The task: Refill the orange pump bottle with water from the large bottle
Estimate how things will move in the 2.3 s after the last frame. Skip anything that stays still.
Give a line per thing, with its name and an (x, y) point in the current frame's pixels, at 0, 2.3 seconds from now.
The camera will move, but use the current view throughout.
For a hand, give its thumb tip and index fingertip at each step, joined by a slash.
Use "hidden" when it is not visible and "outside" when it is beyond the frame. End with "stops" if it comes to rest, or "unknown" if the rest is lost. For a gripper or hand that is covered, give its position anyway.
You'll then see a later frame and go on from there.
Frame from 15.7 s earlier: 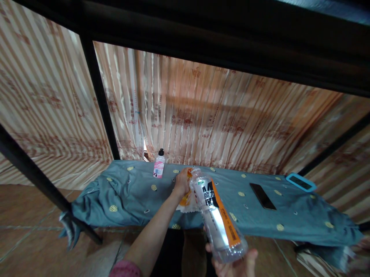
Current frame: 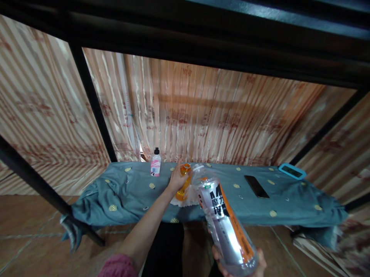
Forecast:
left hand: (192, 171)/(184, 159) (150, 187)/(148, 181)

